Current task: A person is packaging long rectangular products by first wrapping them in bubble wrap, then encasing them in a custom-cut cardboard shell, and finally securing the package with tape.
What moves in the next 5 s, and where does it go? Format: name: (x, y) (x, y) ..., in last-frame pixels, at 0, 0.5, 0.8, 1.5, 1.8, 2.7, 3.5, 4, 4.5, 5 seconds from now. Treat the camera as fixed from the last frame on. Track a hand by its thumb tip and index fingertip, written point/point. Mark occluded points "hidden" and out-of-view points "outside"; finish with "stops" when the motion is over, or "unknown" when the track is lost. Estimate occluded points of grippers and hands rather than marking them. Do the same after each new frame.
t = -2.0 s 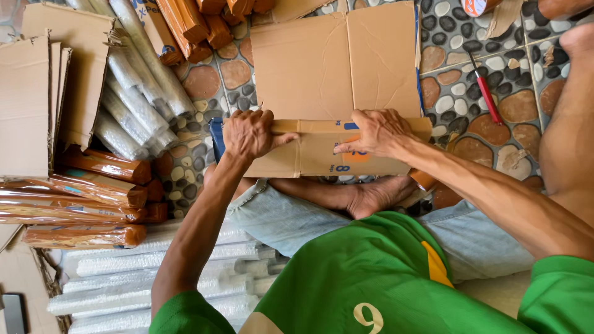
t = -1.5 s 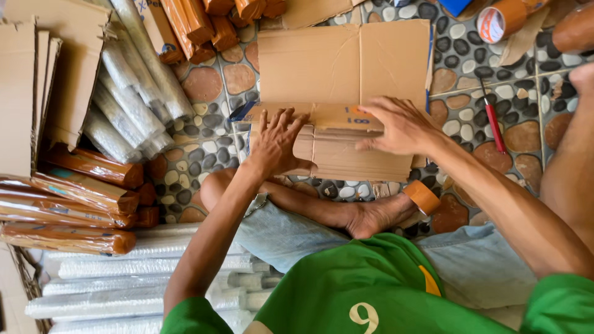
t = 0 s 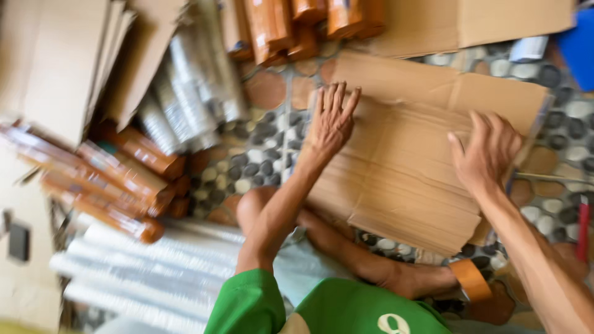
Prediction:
creased cardboard sheet with blue and orange print: (399, 172) (400, 144) (419, 138) (415, 142) (412, 141) (411, 133) (416, 145) (395, 188) (393, 183) (398, 175)
bubble-wrapped long product: hidden hidden (161, 289) (408, 184) (406, 184) (397, 176) (403, 168) (386, 211) (385, 200) (395, 183)
left hand: (349, 123)/(359, 93) (194, 267)/(155, 291) (186, 312)/(161, 288) (348, 191)/(368, 174) (378, 197)/(386, 176) (383, 173)/(373, 169) (386, 187)/(377, 158) (369, 222)/(368, 200) (369, 219)/(369, 190) (393, 205)/(376, 173)
right hand: (452, 142)/(475, 118) (403, 216)/(396, 201) (399, 222)/(395, 197) (409, 226)/(400, 219) (413, 225)/(403, 221) (424, 181)/(426, 170) (420, 193)/(438, 164) (407, 239)/(426, 211) (401, 226)/(413, 204) (414, 184)/(427, 172)

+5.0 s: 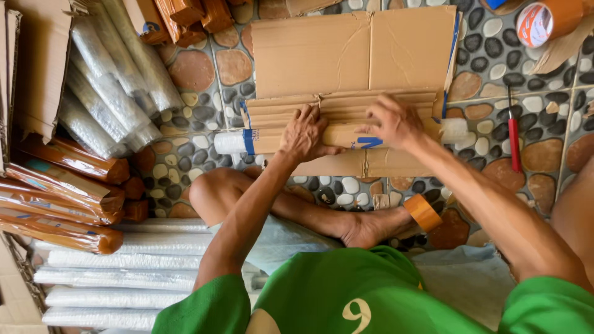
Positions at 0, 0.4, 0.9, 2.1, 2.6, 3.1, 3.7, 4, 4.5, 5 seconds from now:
creased cardboard sheet with blue and orange print: (342, 128) (340, 118) (342, 111) (349, 84) (352, 122) (355, 111) (352, 123) stops
bubble-wrapped long product: (341, 136) (338, 122) (340, 110) (348, 90) (350, 127) (349, 112) (350, 124) stops
brown packing tape roll: (422, 212) (422, 212) (422, 212) (422, 212) (422, 212) (426, 204) (362, 160) stops
left hand: (343, 158)/(322, 131) (338, 152)/(329, 115) (336, 137)/(329, 95) (361, 90)/(369, 78) (356, 120)/(373, 115) (350, 134)/(345, 104) (358, 149)/(341, 117) (356, 148)/(341, 118) (347, 142)/(342, 121) (351, 143)/(342, 118)
right hand: (357, 133)/(368, 119) (349, 153)/(360, 114) (347, 135)/(360, 100) (327, 198)/(335, 177) (318, 220)/(324, 205) (421, 206)/(425, 206) (356, 174)/(360, 171) (362, 172)/(366, 142) stops

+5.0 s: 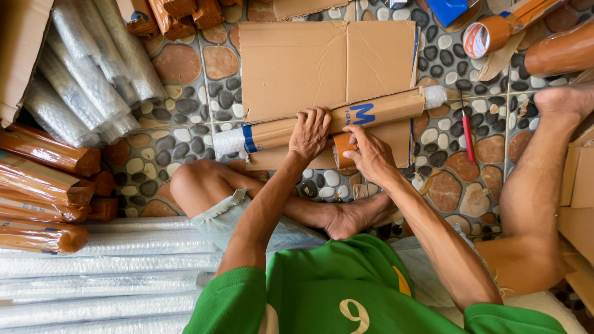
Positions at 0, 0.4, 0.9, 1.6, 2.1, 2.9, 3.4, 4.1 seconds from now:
creased cardboard sheet with blue and orange print: (334, 119) (334, 119) (335, 119) (335, 118) (334, 117) (337, 125) (337, 122) (369, 122)
bubble-wrapped long product: (331, 120) (332, 120) (332, 120) (331, 119) (330, 118) (336, 125) (335, 122) (369, 122)
brown packing tape roll: (345, 150) (345, 150) (345, 150) (340, 149) (344, 149) (353, 140) (354, 127) (413, 170)
left hand: (334, 138)/(326, 113) (326, 134)/(326, 115) (327, 132)/(327, 114) (329, 131)/(329, 114) (327, 131)/(327, 114) (346, 156)/(328, 119) (344, 147)/(324, 114) (367, 160)/(345, 133)
right hand: (347, 158)/(347, 135) (348, 158)/(351, 134) (357, 153)/(348, 134) (352, 164)/(348, 143) (356, 180)/(360, 185) (344, 99)/(337, 78) (343, 126)/(360, 116) (384, 172)/(392, 178)

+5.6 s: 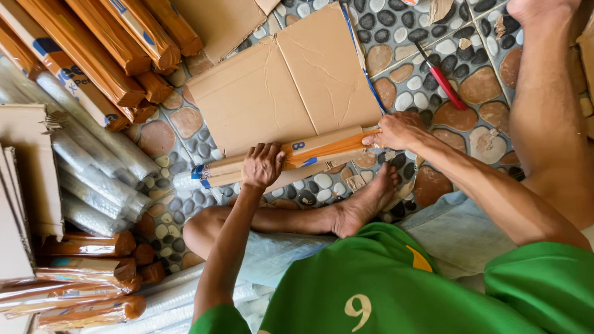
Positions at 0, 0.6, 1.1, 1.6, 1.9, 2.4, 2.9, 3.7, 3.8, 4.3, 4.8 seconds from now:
creased cardboard sheet with blue and orange print: (297, 155) (300, 167) (190, 223) (224, 180) (241, 184) (243, 187) (212, 191) (216, 177) (224, 180) (247, 176) (208, 157)
bubble-wrapped long product: (292, 156) (300, 167) hidden hidden hidden (250, 193) (212, 191) hidden hidden hidden hidden
brown packing tape roll: (392, 135) (456, 146) (263, 217) (362, 164) (343, 172) (402, 172) (245, 183) (356, 160) (344, 161) (352, 166) (227, 146)
left hand: (287, 157)/(281, 152) (388, 181)/(382, 142) (77, 258)/(72, 129) (74, 205)/(84, 188) (209, 169)/(202, 164) (321, 209)/(285, 138) (175, 220)/(113, 111) (100, 193)/(81, 180) (110, 194)/(100, 184) (326, 188)/(332, 154) (96, 100)/(105, 76)
right hand: (362, 144)/(389, 144) (426, 157)/(452, 158) (221, 204)/(278, 208) (331, 174)/(355, 171) (320, 178)/(340, 177) (375, 177)/(401, 176) (228, 160)/(269, 166) (332, 172)/(356, 169) (320, 172)/(345, 166) (337, 179)/(347, 171) (216, 126)/(196, 126)

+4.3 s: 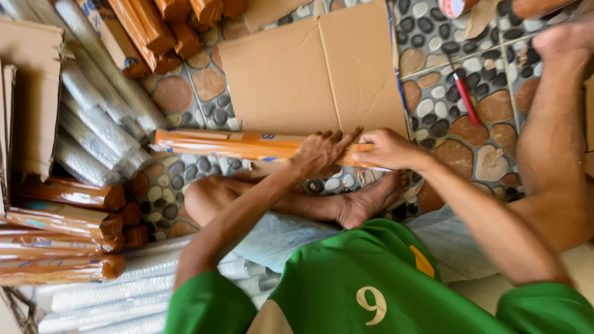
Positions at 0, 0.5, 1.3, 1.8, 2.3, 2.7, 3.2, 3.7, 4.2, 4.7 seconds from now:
creased cardboard sheet with blue and orange print: (265, 148) (299, 120) (216, 132) hidden (224, 105) (248, 140) (260, 149) (279, 153) (285, 151) (274, 153)
brown packing tape roll: (373, 156) (342, 90) (328, 144) (427, 165) (308, 138) (366, 153) (376, 155) (396, 152) (403, 165) (399, 167)
red utility knife: (464, 95) (464, 95) (464, 95) (464, 95) (464, 95) (464, 95) (464, 95) (464, 95) (464, 95) (404, 184)
left hand: (340, 176)/(354, 141) outside (283, 164)/(288, 132) (346, 153)/(279, 26) (71, 78)/(112, 34) (117, 114)/(128, 115) (361, 163)/(359, 148) (357, 164)/(366, 141) (347, 171)/(354, 162) (349, 171)/(355, 160)
right hand: (356, 166)/(366, 161) (325, 41)/(303, 39) (309, 150)/(332, 156) (430, 168)/(424, 156) (268, 146)/(278, 139) (344, 159)/(364, 162) (355, 159)/(364, 158) (366, 153)/(381, 152) (441, 106)/(477, 76) (414, 204)/(398, 189)

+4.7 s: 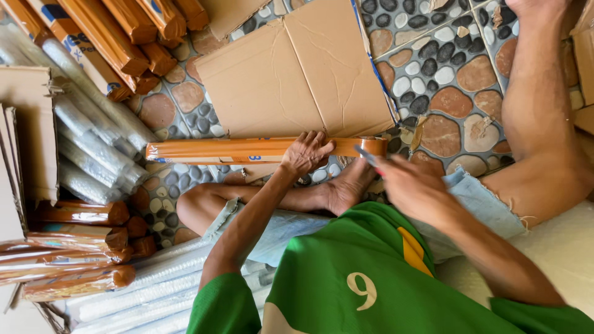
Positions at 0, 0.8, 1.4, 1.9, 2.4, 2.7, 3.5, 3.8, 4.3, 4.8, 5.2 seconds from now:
creased cardboard sheet with blue and orange print: (243, 151) (227, 153) (199, 122) (266, 234) (73, 303) (36, 285) (60, 282) stops
red utility knife: (379, 165) (363, 122) (426, 91) stops
flat cardboard sheet with blue edge: (297, 83) (297, 83) (297, 83) (297, 83) (297, 83) (297, 83) (294, 93) (290, 88) (271, 96) (263, 93) (281, 102)
left hand: (332, 160)/(335, 148) (311, 155)/(307, 142) unknown
right hand: (391, 184)/(376, 171) (370, 144)/(360, 128) (331, 190)/(331, 149) (382, 232)/(366, 196) (195, 294)/(177, 244) (276, 173)/(275, 150) (373, 107)/(392, 100) (373, 92)/(380, 88) (326, 155)/(326, 153) (335, 143)/(337, 138) (331, 132)/(335, 132)

